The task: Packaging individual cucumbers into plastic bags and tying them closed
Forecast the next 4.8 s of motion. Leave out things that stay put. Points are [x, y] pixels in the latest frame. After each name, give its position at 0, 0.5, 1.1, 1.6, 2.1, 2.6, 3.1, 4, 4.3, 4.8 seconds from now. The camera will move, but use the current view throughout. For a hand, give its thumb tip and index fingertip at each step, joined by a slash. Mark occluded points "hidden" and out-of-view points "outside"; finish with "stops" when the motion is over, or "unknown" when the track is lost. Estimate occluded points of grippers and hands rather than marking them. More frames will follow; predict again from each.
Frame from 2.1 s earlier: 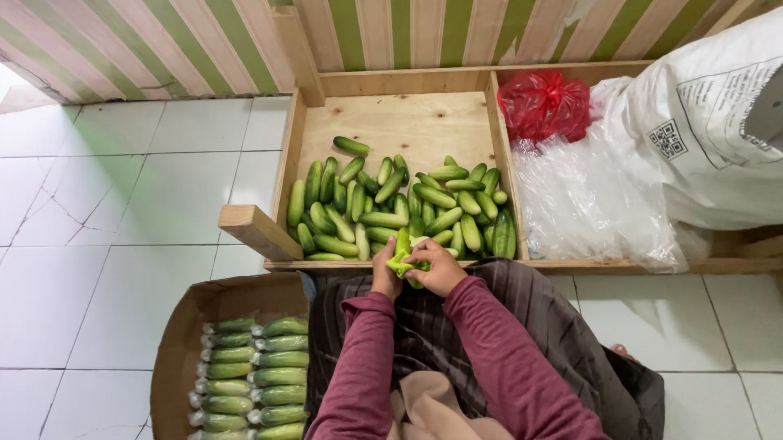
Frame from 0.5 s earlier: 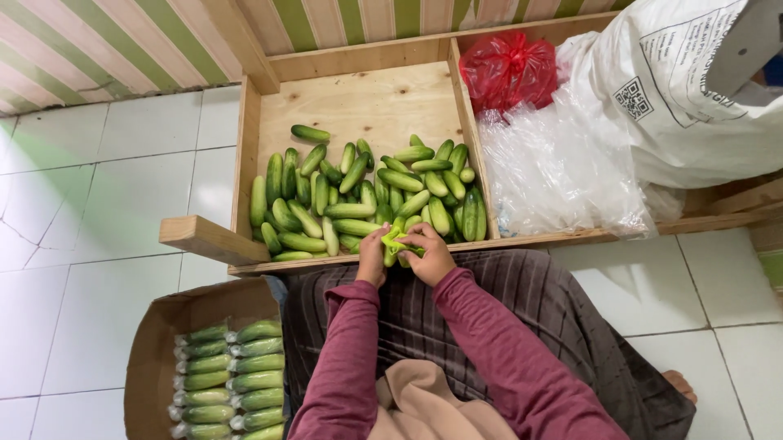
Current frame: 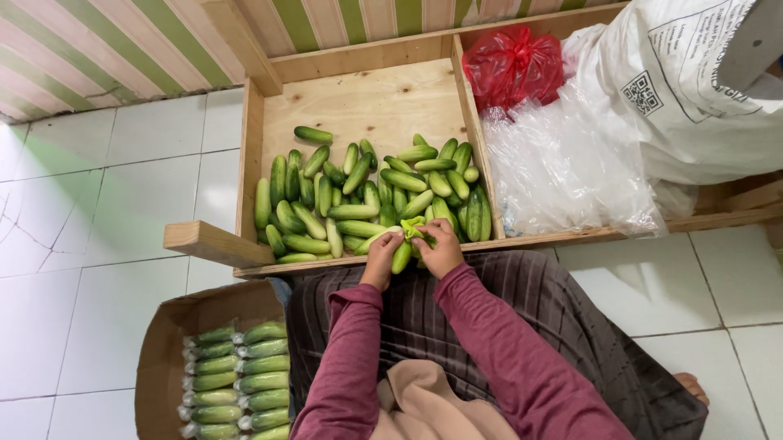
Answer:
light green cucumber: [403, 254] [398, 256] [403, 255] [406, 257] [386, 241] [404, 253] [425, 260] [542, 240] stops
lime green cloth: [414, 229] [407, 234] [415, 228] [416, 229] [391, 266] [429, 223] [444, 223] [453, 229] stops
left hand: [403, 231]/[404, 234] [393, 233]/[396, 233] [400, 233]/[401, 234] [405, 236]/[407, 238] [375, 229]/[383, 231] [404, 231]/[406, 236] [422, 233]/[428, 231] [564, 170]/[561, 159] [551, 169]/[554, 165] [564, 172]/[555, 170]
right hand: [414, 239]/[415, 227] [407, 245]/[407, 232] [415, 238]/[416, 226] [416, 239]/[417, 228] [392, 274]/[387, 261] [433, 234]/[432, 223] [432, 234]/[443, 230] [538, 232]/[536, 231] stops

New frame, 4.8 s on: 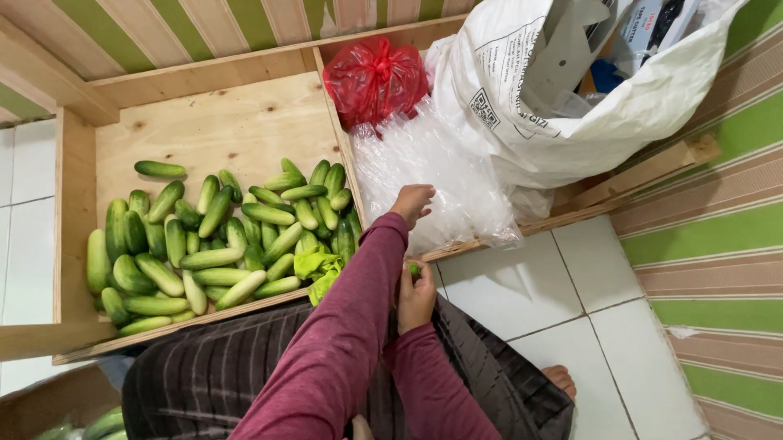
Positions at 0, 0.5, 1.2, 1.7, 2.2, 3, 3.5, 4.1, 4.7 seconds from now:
light green cucumber: [414, 269] [387, 265] hidden hidden [419, 265] [398, 267] [338, 292] [234, 314] [218, 362]
small clear plastic bag: hidden hidden hidden hidden [428, 146] [192, 268] [240, 292] [249, 308] [219, 369]
left hand: [437, 190]/[432, 187] [379, 197]/[378, 198] [477, 175]/[465, 160] [460, 174]/[450, 169] [430, 159]/[410, 149] [178, 261]/[186, 260] [253, 298]/[253, 296] [263, 320]/[256, 317] [269, 362]/[251, 349]
right hand: [408, 261]/[407, 261] [403, 260]/[404, 260] [410, 262]/[417, 255] [408, 262]/[412, 254] [412, 257]/[409, 258] [411, 261]/[415, 260] [359, 284]/[360, 278] [244, 306]/[248, 291] [169, 396]/[176, 360]

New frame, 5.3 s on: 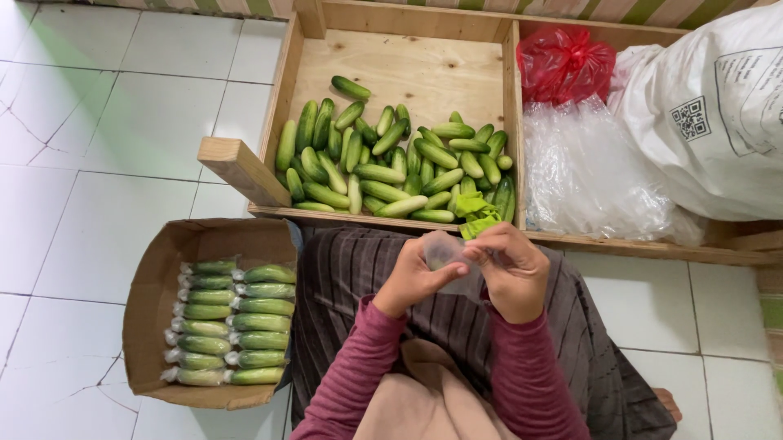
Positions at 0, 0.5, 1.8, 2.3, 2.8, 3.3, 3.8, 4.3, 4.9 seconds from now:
light green cucumber: [442, 253] [438, 246] [442, 268] [446, 271] [432, 261] [434, 247] [431, 251] [428, 250] [411, 245]
small clear plastic bag: [449, 259] [457, 221] [471, 236] [478, 236] [441, 213] [417, 184] [408, 188] [399, 188] [397, 193]
left hand: [475, 268]/[464, 255] [460, 260]/[452, 245] [464, 276]/[461, 268] [468, 283]/[467, 274] [459, 256]/[455, 242] [460, 234]/[451, 211] [445, 226]/[452, 213] [422, 213]/[436, 218] [378, 218]/[415, 218]
right hand: [465, 245]/[468, 245] [494, 223]/[511, 189] [512, 200]/[509, 189] [509, 185]/[514, 177] [482, 239]/[474, 213] [447, 250]/[447, 235] [448, 243]/[444, 228] [444, 250]/[441, 228] [415, 266]/[417, 239]

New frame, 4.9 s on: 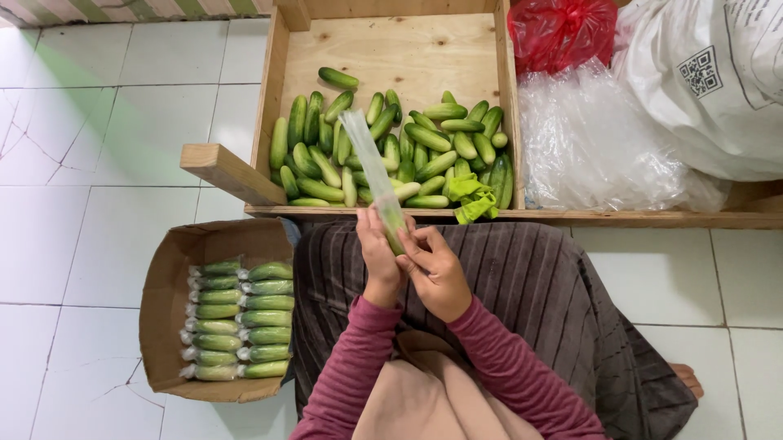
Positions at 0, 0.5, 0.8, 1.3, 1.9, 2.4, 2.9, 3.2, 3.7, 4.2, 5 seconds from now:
light green cucumber: [396, 233] [406, 242] [408, 232] [402, 230] [421, 295] [422, 310] [413, 313] [414, 274] [430, 289] [442, 225] hidden
small clear plastic bag: [377, 181] [391, 180] [386, 176] [371, 180] [433, 243] [448, 259] [448, 269] [436, 254] [429, 269] [438, 224] [406, 227]
left hand: [363, 209]/[401, 205] [400, 220]/[375, 189] [414, 223]/[375, 195] [400, 201]/[401, 192] [415, 246]/[440, 225] [469, 267]/[464, 239] [467, 273]/[454, 290] [438, 269]/[440, 262] [422, 258]/[426, 246] [405, 214]/[403, 208] [408, 230]/[408, 227]
right hand: [398, 255]/[398, 227] [413, 243]/[413, 217] [415, 242]/[419, 212] [408, 252]/[413, 223] [422, 249]/[427, 235] [512, 202]/[505, 208] [480, 242]/[475, 240] [485, 229]/[478, 232] [482, 236]/[483, 225] [415, 237]/[412, 236] [413, 239]/[405, 241]

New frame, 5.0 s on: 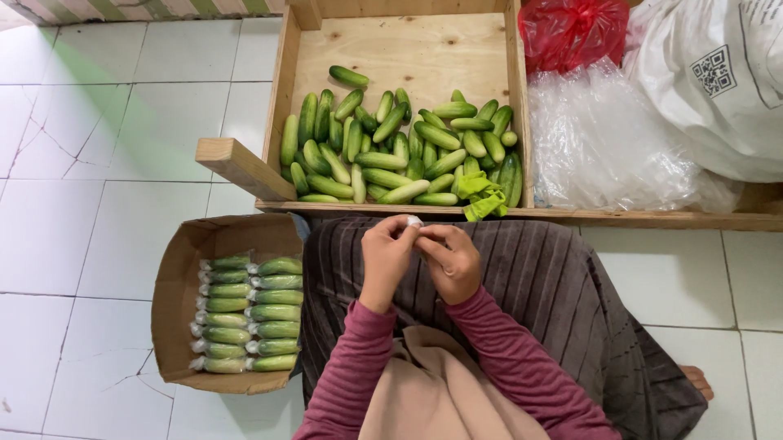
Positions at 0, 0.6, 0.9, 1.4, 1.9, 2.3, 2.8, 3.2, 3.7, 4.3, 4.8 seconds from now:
light green cucumber: hidden hidden [438, 243] [438, 244] [439, 245] [442, 244] [438, 251] [436, 256] [457, 257] [449, 268] [442, 264]
small clear plastic bag: [415, 224] [415, 223] [427, 233] [424, 223] [430, 231] [433, 232] [428, 226] [436, 250] [455, 251] [447, 262] [441, 259]
left hand: [417, 227]/[416, 224] [424, 221]/[420, 221] [424, 223]/[426, 225] [427, 225]/[429, 223] [429, 226]/[431, 225] [433, 226]/[434, 226] [433, 226]/[435, 225] [437, 226]/[438, 223] [456, 239]/[447, 228] [441, 241]/[434, 236] [431, 238]/[429, 231]
right hand: [422, 236]/[414, 238] [426, 238]/[421, 238] [424, 241]/[417, 241] [427, 236]/[420, 235] [423, 242]/[418, 244] [426, 239]/[420, 242] [429, 239]/[427, 241] [442, 226]/[444, 226] [451, 221]/[452, 224] [439, 234]/[434, 219] [437, 236]/[444, 226]

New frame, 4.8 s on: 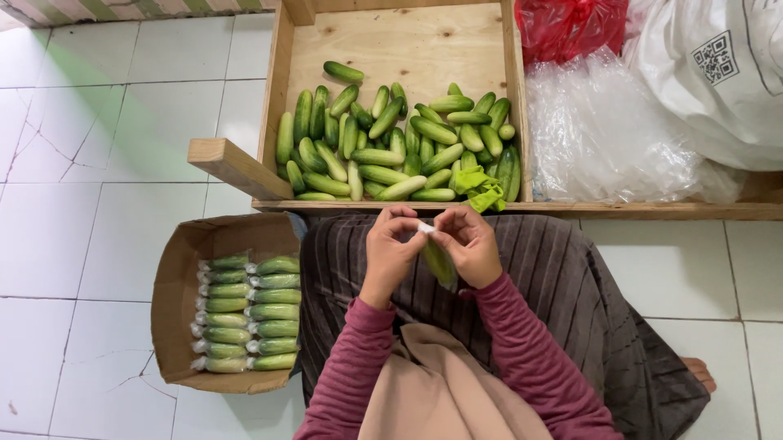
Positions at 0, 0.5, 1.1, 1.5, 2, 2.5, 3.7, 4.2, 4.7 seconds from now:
light green cucumber: [438, 259] [426, 266] [442, 277] [452, 276] [450, 280] [439, 248] [261, 256] [265, 250] [237, 257]
small clear plastic bag: [437, 254] [427, 262] [442, 273] [452, 270] [451, 274] [437, 242] [257, 256] [261, 251] [234, 256]
left hand: [426, 233]/[424, 227] [433, 227]/[427, 222] [449, 231]/[444, 224] [457, 241]/[449, 209] [458, 244]/[457, 221] [434, 230]/[407, 196] [273, 277]/[269, 274] [294, 285]/[271, 278] [297, 283]/[281, 279]
right hand: [433, 231]/[439, 221] [443, 222]/[441, 212] [452, 219]/[448, 222] [462, 207]/[458, 213] [470, 204]/[464, 211] [457, 211]/[438, 209] [275, 258]/[279, 246] [274, 246]/[278, 235] [254, 261]/[249, 249]

